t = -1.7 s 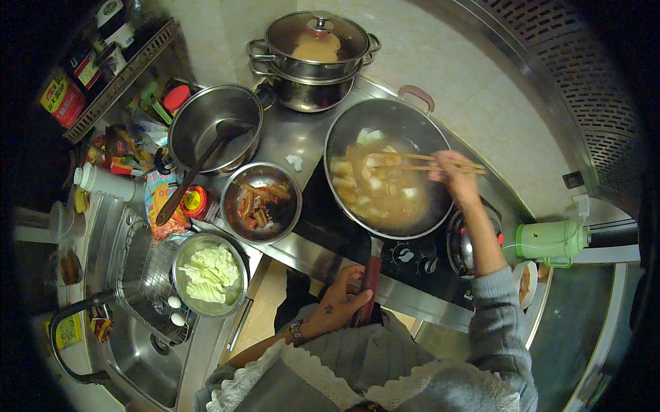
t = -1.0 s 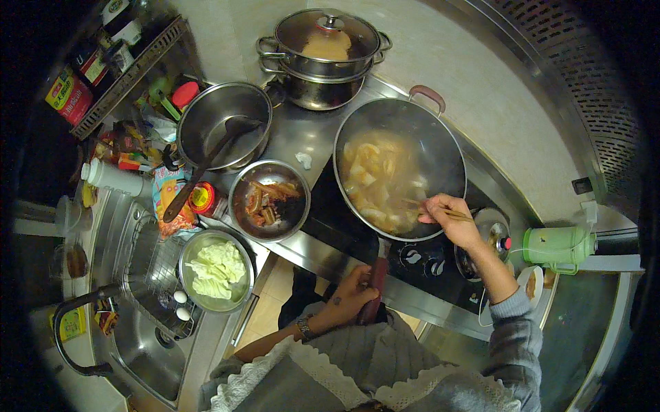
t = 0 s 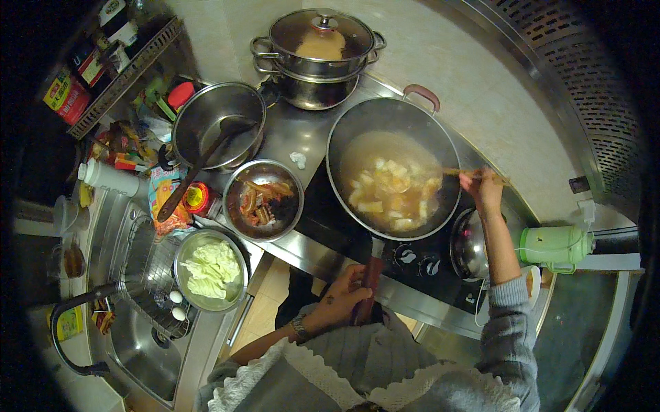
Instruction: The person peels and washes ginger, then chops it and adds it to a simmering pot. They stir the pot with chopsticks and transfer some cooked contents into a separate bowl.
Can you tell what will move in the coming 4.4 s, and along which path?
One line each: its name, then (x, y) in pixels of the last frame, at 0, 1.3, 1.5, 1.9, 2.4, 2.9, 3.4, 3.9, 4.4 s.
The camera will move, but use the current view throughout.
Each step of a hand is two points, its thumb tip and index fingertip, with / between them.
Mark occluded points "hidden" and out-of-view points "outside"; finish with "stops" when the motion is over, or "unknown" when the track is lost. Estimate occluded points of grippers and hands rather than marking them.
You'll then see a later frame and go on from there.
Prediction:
pair of wooden chopsticks: (462, 173) (462, 162) (451, 161) (426, 178) (448, 208) (437, 186) (421, 177) (439, 163) (473, 184)
left hand: (369, 293)/(368, 270) (370, 292)/(367, 268) (367, 291)/(364, 268) (364, 288)/(362, 268) (359, 287)/(363, 265) (364, 288)/(365, 266) (370, 293)/(368, 270) (366, 294)/(366, 271) (343, 284)/(343, 270)
right hand: (484, 165)/(475, 169) (465, 160)/(461, 155) (460, 160)/(455, 157) (421, 171)/(412, 171) (459, 205)/(447, 201) (450, 179)/(444, 177) (428, 169)/(421, 171) (457, 175)/(452, 175) (490, 182)/(482, 182)

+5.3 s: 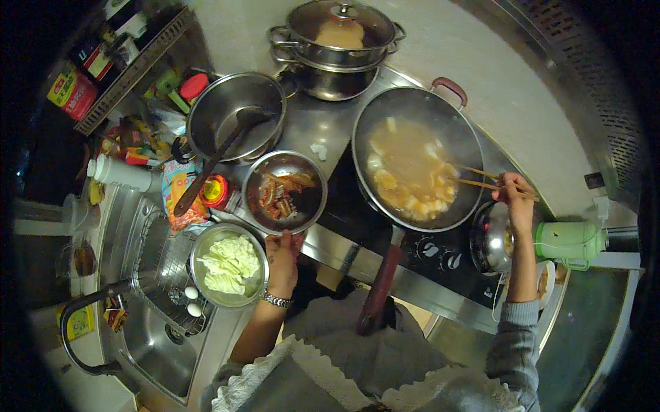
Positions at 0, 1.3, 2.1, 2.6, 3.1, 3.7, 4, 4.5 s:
pair of wooden chopsticks: (489, 181) (465, 157) (437, 170) (435, 180) (427, 181) (353, 212) (429, 214) (475, 167)
steel bowl with braised meat: (286, 193) (306, 200) (313, 203) (315, 199) (316, 201) (311, 200) (316, 203) (316, 206)
clump of glass noodles and cabbage: hidden hidden (408, 179) (395, 177) (366, 175) (329, 190) (318, 202) (318, 202)
right hand: (506, 175)/(499, 178) (471, 149)/(465, 149) (447, 160)/(443, 163) (443, 171)/(442, 173) (444, 170)/(442, 174) (354, 202)/(354, 213) (438, 199)/(434, 199) (483, 159)/(480, 161)

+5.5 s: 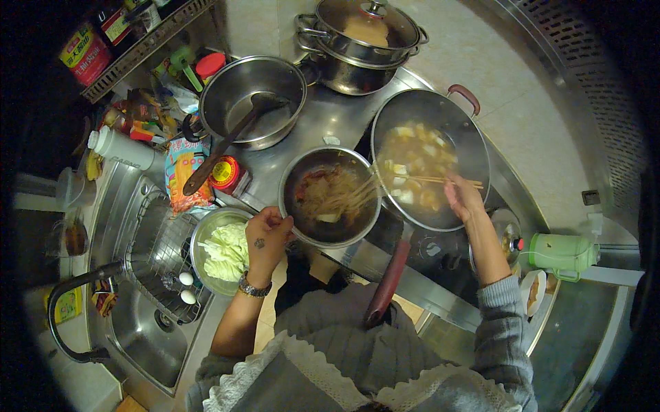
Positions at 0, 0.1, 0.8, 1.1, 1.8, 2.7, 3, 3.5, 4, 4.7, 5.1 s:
pair of wooden chopsticks: (438, 181) (438, 181) (393, 201) (485, 180) (498, 179) (442, 175) (441, 183) (423, 190) (497, 181) (439, 172) (438, 187)
right hand: (450, 172)/(448, 174) (454, 173)/(451, 175) (397, 189)/(393, 195) (490, 171)/(482, 175) (508, 171)/(501, 174) (451, 169)/(451, 169) (454, 175)/(453, 176) (438, 182)/(437, 182) (506, 171)/(503, 172) (452, 164)/(452, 168) (453, 180)/(453, 183)

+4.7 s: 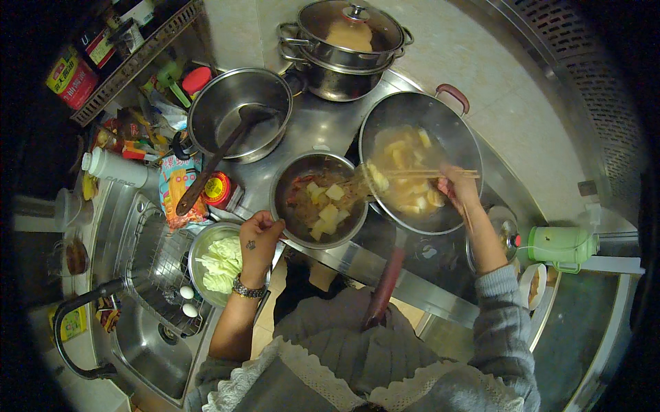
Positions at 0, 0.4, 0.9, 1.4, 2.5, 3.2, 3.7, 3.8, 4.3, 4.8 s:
pair of wooden chopsticks: (431, 174) (430, 189) (413, 186) (454, 208) (434, 176) (431, 191) (478, 183) (485, 175) (443, 183) (427, 201)
right hand: (444, 165)/(444, 169) (445, 181)/(445, 184) (425, 177)/(423, 180) (464, 199)/(460, 201) (444, 169)/(442, 170) (445, 183)/(442, 184) (483, 176)/(478, 174) (486, 168)/(484, 166) (436, 178)/(434, 173) (425, 196)/(422, 191)

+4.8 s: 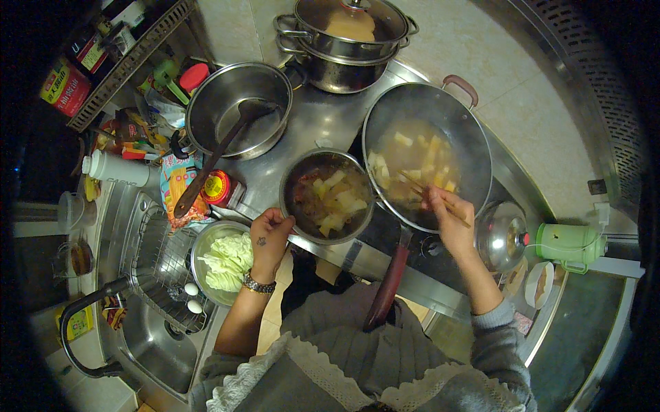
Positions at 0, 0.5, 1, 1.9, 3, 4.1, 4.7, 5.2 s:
pair of wooden chopsticks: (433, 199) (421, 213) (376, 238) (455, 223) (433, 244) (369, 258) (493, 181) (443, 170)
steel bowl with braised meat: (327, 196) (328, 197) (329, 197) (334, 200) (328, 210) (322, 200) stops
left hand: (292, 219)/(290, 221) (292, 218)/(290, 221) (294, 221)/(290, 224) (299, 220)/(295, 218) (297, 231)/(285, 204) (287, 230)/(270, 199) (281, 231)/(269, 200) (281, 225)/(271, 193)
right hand: (431, 194)/(429, 188) (430, 219)/(424, 209) (390, 265)/(389, 254) (453, 222)/(453, 213) (447, 260)/(448, 251) (367, 256)/(367, 250) (509, 172)/(504, 172) (451, 162)/(449, 162)

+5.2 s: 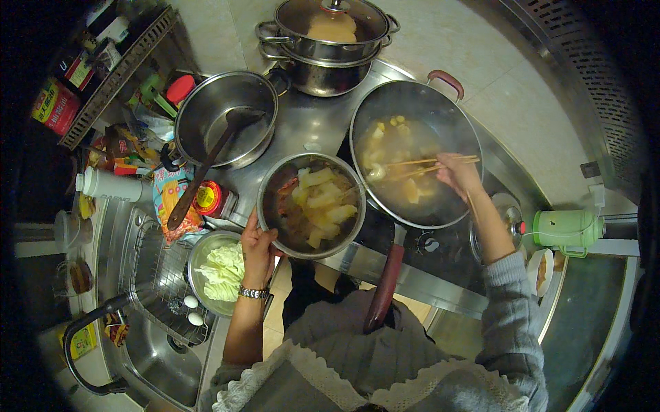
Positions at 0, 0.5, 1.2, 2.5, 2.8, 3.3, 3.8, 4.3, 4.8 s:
pair of wooden chopsticks: (433, 165) (430, 172) (458, 175) (424, 204) (419, 224) (482, 184) (431, 213) (422, 221) (447, 219)
right hand: (441, 156)/(439, 156) (444, 162)/(441, 162) (471, 168)/(464, 170) (437, 194)/(426, 197) (431, 224)/(422, 228) (485, 186)/(483, 184) (430, 213)/(428, 207) (439, 222)/(428, 220) (456, 225)/(451, 218)

